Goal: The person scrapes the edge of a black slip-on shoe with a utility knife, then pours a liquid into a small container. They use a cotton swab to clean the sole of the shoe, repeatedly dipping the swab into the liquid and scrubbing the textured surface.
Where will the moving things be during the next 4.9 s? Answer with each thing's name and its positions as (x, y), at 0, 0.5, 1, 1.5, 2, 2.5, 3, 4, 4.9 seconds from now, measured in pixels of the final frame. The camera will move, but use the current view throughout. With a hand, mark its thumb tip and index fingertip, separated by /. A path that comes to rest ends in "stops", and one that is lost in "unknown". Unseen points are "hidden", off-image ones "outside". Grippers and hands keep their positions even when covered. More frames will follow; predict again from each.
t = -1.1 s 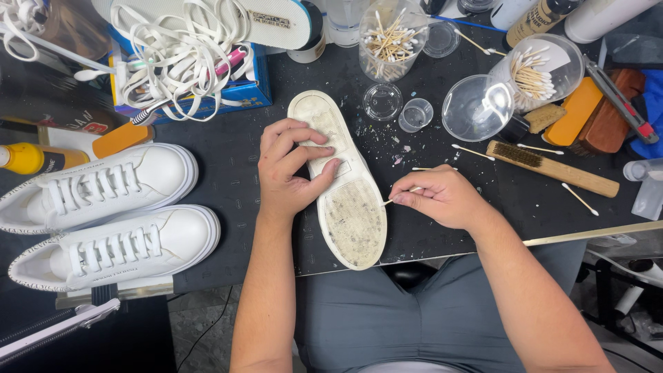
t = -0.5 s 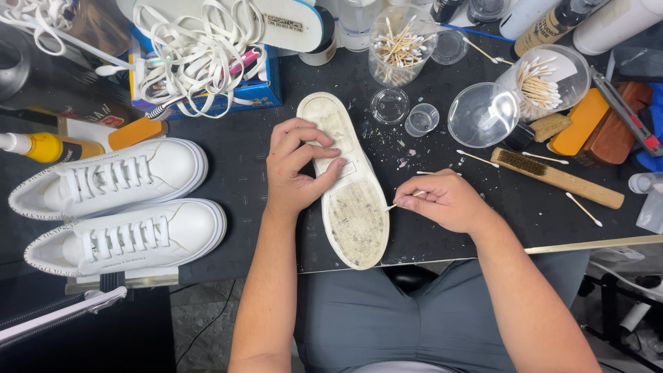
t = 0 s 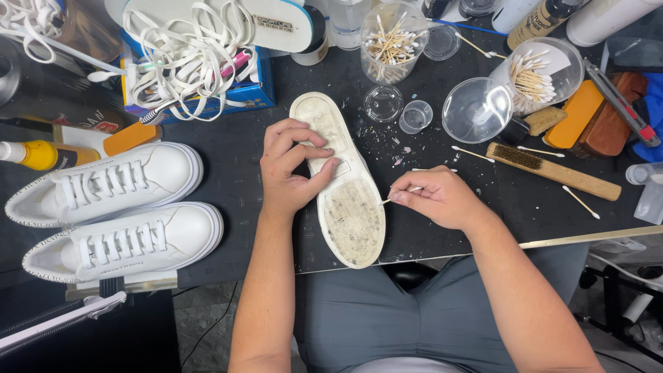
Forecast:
wooden cotton swab: (401, 195) (397, 183) (407, 183) (419, 183) (403, 203) (403, 209) (401, 214) (402, 206) (403, 204)
right hand: (395, 194)/(393, 193) (392, 183)/(392, 183) (417, 115)/(422, 115) (421, 181)/(412, 176) (401, 206)/(397, 200) (395, 212)/(393, 206) (393, 220)/(390, 215) (400, 211)/(396, 204) (400, 207)/(396, 201)

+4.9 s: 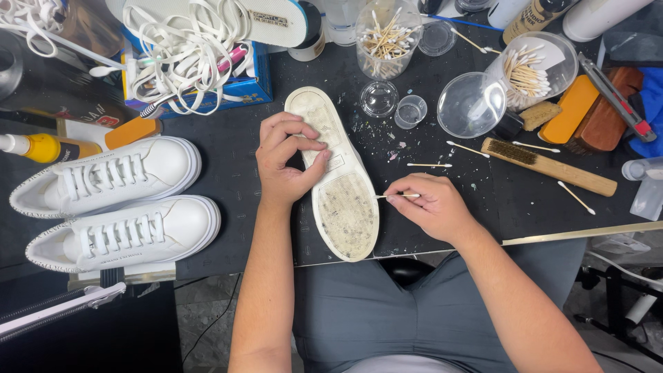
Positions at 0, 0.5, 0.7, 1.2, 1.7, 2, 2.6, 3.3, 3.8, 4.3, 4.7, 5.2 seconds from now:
shoe with dirty white sole: (335, 174) (334, 173) (334, 174) (333, 174) (332, 174) (334, 169) (314, 173) stops
wooden cotton swab: (397, 196) (396, 209) (397, 197) (387, 212) (409, 193) (443, 134) (419, 98) (438, 138) (399, 180) (396, 177) (394, 173) (396, 179)
left hand: (328, 154)/(321, 147) (327, 154)/(320, 148) (327, 153)/(320, 149) (326, 155)/(319, 149) (319, 149)/(332, 136) (321, 160)/(360, 138) (286, 166)/(316, 131) (322, 155)/(328, 142) (318, 165)/(324, 145) stops
right hand: (393, 199)/(389, 193) (393, 217)/(389, 210) (396, 204)/(393, 198) (387, 214)/(381, 209) (413, 199)/(407, 190) (443, 139)/(442, 128) (418, 105)/(421, 97) (439, 143)/(441, 133) (406, 183)/(403, 177) (399, 181)/(394, 174) (399, 175)/(395, 169) (399, 181)/(395, 175)

